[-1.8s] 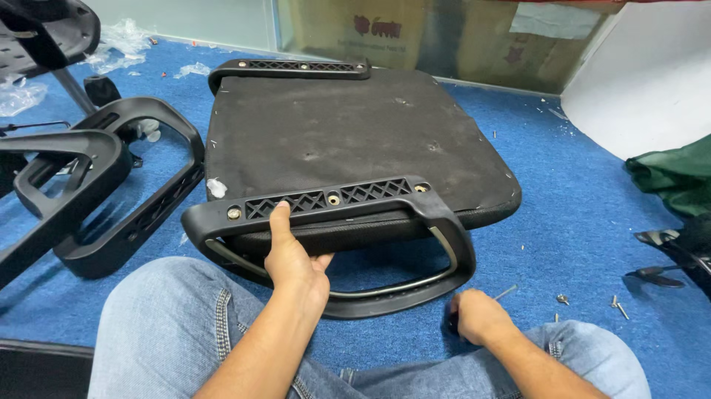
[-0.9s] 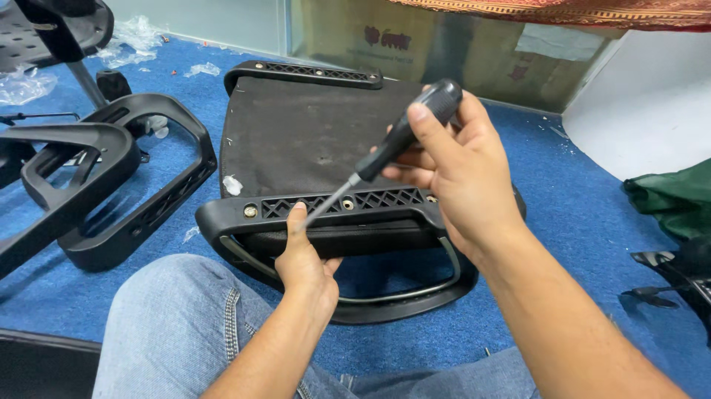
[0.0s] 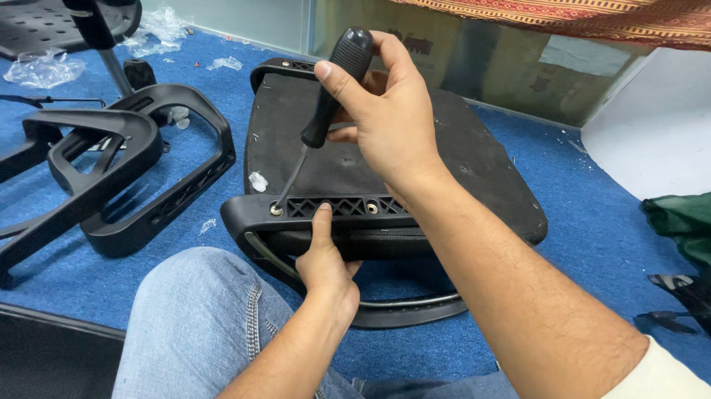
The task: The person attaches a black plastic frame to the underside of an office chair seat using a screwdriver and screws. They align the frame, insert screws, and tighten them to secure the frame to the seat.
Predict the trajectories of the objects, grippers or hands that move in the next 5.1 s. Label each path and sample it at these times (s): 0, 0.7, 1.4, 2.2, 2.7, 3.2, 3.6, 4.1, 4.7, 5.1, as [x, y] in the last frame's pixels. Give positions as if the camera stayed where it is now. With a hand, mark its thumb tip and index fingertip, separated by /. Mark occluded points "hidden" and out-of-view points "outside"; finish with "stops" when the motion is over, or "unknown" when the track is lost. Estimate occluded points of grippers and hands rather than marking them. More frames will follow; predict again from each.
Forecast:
black-handled screwdriver: [320, 122] [266, 107] [267, 117] [275, 138] [277, 140] [282, 120] [270, 134] [269, 147] [267, 123] [268, 134]
black office chair seat: [361, 166] [362, 154] [365, 156] [366, 164] [373, 163] stops
left hand: [325, 206]/[333, 217] [322, 205]/[325, 217] [326, 209]/[326, 221] [325, 213]/[330, 224] [327, 210]/[331, 220] [319, 201]/[311, 208] [319, 206]/[320, 215] [321, 210]/[323, 220] stops
right hand: [322, 66]/[341, 49] [243, 32]/outside [243, 56]/[251, 35] [247, 95]/[274, 75] [307, 127]/[280, 109] [314, 110]/[270, 91] [294, 123]/[272, 109] [280, 141]/[294, 114] [294, 108]/[275, 102] [286, 123]/[283, 112]

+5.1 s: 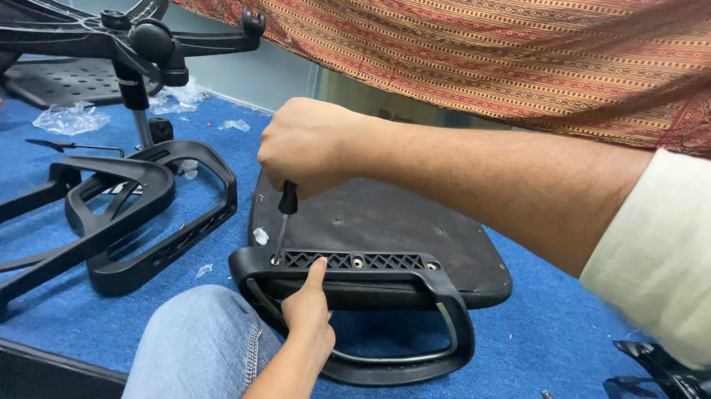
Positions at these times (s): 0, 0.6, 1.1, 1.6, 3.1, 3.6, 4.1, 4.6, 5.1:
black-handled screwdriver: [289, 199] [285, 217] [288, 199] [294, 213] [301, 202] [305, 207] [293, 201] [295, 207] [345, 228]
right hand: [304, 192]/[303, 183] [302, 214]/[308, 191] [307, 188]/[295, 174] [314, 213]/[307, 183] [323, 204]/[302, 166] [308, 197]/[322, 180] [313, 188]/[292, 171] [294, 199]/[296, 177] [334, 213]/[379, 219]

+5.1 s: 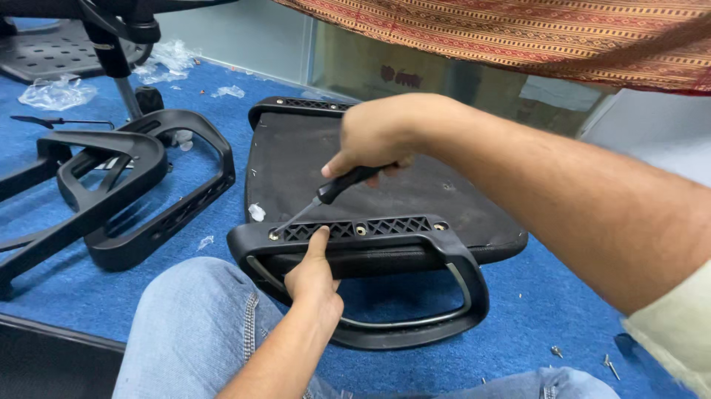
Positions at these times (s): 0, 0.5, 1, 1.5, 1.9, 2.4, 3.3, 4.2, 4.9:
black-handled screwdriver: [334, 187] [521, 267] [528, 262] [539, 251] [543, 261] [499, 310] [480, 314] stops
black office chair seat: [372, 191] [378, 177] [382, 177] [393, 172] [400, 174] stops
left hand: [324, 229]/[324, 241] [326, 229]/[321, 238] [324, 228]/[323, 234] [415, 239]/[404, 248] [429, 217]/[422, 226] [425, 216]/[419, 223] [435, 216]/[430, 222] stops
right hand: [328, 176]/[376, 180] [501, 281]/[497, 282] [500, 241]/[488, 249] [502, 225]/[487, 227] [513, 244]/[504, 258] [476, 324]/[490, 326] [544, 335]/[536, 337] [546, 377]/[565, 367] [552, 353]/[549, 349]

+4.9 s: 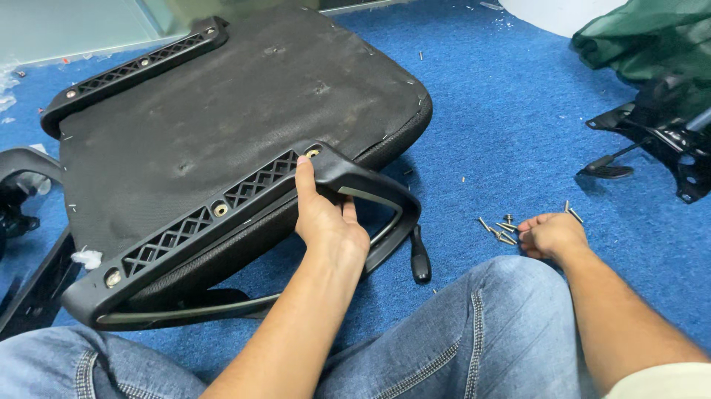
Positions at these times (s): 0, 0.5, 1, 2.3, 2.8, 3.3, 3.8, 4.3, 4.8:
black office chair seat: [233, 120] [235, 118] [231, 116] [228, 125] [213, 121] [202, 124] [205, 133] [217, 141] [207, 136]
black plastic armrest frame: [233, 222] [234, 222] [233, 222] [213, 231] [210, 226] [203, 232] [195, 231] [195, 234] [189, 230]
silver screw: [508, 226] [508, 226] [505, 226] [400, 207] [351, 141] hidden hidden hidden hidden
left hand: [302, 159]/[317, 166] [302, 158]/[319, 165] [300, 158]/[318, 164] [281, 171]/[296, 172] [282, 172]/[304, 174] [282, 176]/[301, 175] [269, 176]/[293, 170] [240, 185]/[295, 175] [228, 198]/[286, 186]
right hand: [526, 235]/[522, 232] [520, 229]/[515, 227] [502, 248]/[511, 242] [402, 216]/[391, 198] [348, 153]/[341, 141] [321, 150]/[310, 145] [321, 155]/[304, 144] [316, 161]/[304, 156] [305, 157]/[303, 153]

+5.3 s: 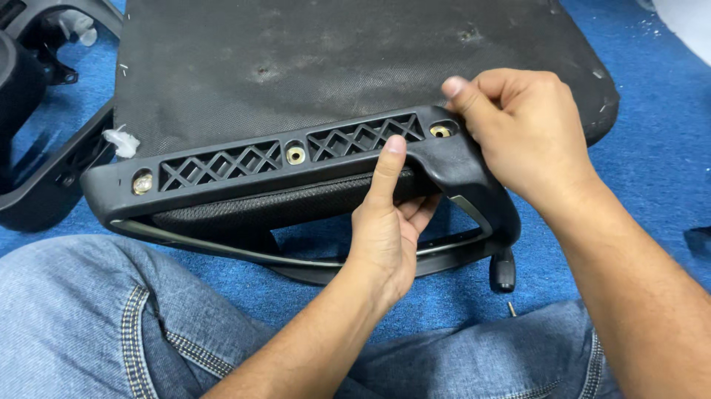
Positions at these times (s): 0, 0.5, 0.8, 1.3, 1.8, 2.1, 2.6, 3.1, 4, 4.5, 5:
black office chair seat: [344, 53] [345, 65] [352, 71] [355, 68] [340, 58] [338, 51] [349, 49] [355, 54] [345, 64] [341, 70] [328, 84]
silver screw: hidden [507, 133] [492, 134] hidden hidden hidden hidden hidden hidden hidden [433, 68]
left hand: [393, 145]/[417, 151] [394, 152]/[418, 150] [391, 153]/[423, 161] [390, 156]/[422, 162] [417, 169]/[429, 159] [424, 165]/[437, 154] [422, 168]/[436, 158] [423, 165]/[438, 157] [366, 137]/[435, 150] [385, 134]/[437, 156] [388, 142]/[427, 156]
right hand: [451, 87]/[460, 117] [465, 170]/[461, 119] [456, 167]/[480, 158] [439, 166]/[438, 118] [503, 57]/[484, 82] outside/[540, 36] outside/[527, 57] outside/[507, 65] [507, 9]/[475, 92] [488, 13]/[463, 80] [466, 32]/[459, 65]

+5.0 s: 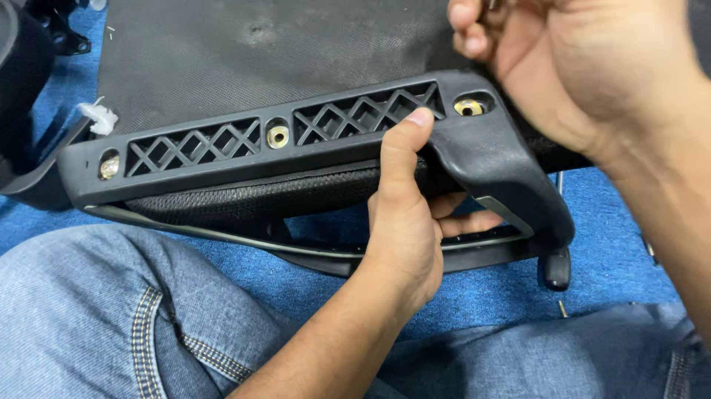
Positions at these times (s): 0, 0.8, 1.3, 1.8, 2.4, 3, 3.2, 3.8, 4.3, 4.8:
black-handled screwdriver: [554, 264] [554, 264] [554, 264] [554, 264] [554, 264] [554, 264] [548, 244] [625, 257] outside hidden
black office chair seat: [339, 39] [353, 33] [353, 17] [347, 18] outside [370, 6] [368, 11] [363, 18] [347, 26] [354, 28]
black plastic armrest frame: [294, 160] [299, 157] [296, 153] [293, 157] [293, 163] [300, 168] stops
silver screw: [490, 6] [499, 94] [488, 93] [470, 100] [467, 117] stops
left hand: [418, 116]/[466, 134] [409, 112]/[471, 144] [414, 106]/[471, 137] [413, 108]/[466, 141] [409, 114]/[461, 139] [408, 121]/[449, 142] [408, 123]/[447, 142] [408, 127]/[441, 151] [408, 126]/[445, 150] [409, 128]/[438, 156]
right hand: outside/[523, 4] [504, 96]/[500, 71] [493, 77]/[475, 82] [492, 84]/[489, 93] outside/[565, 47] [611, 148]/[605, 189] [546, 227]/[580, 228] [614, 254]/[607, 260] outside unknown

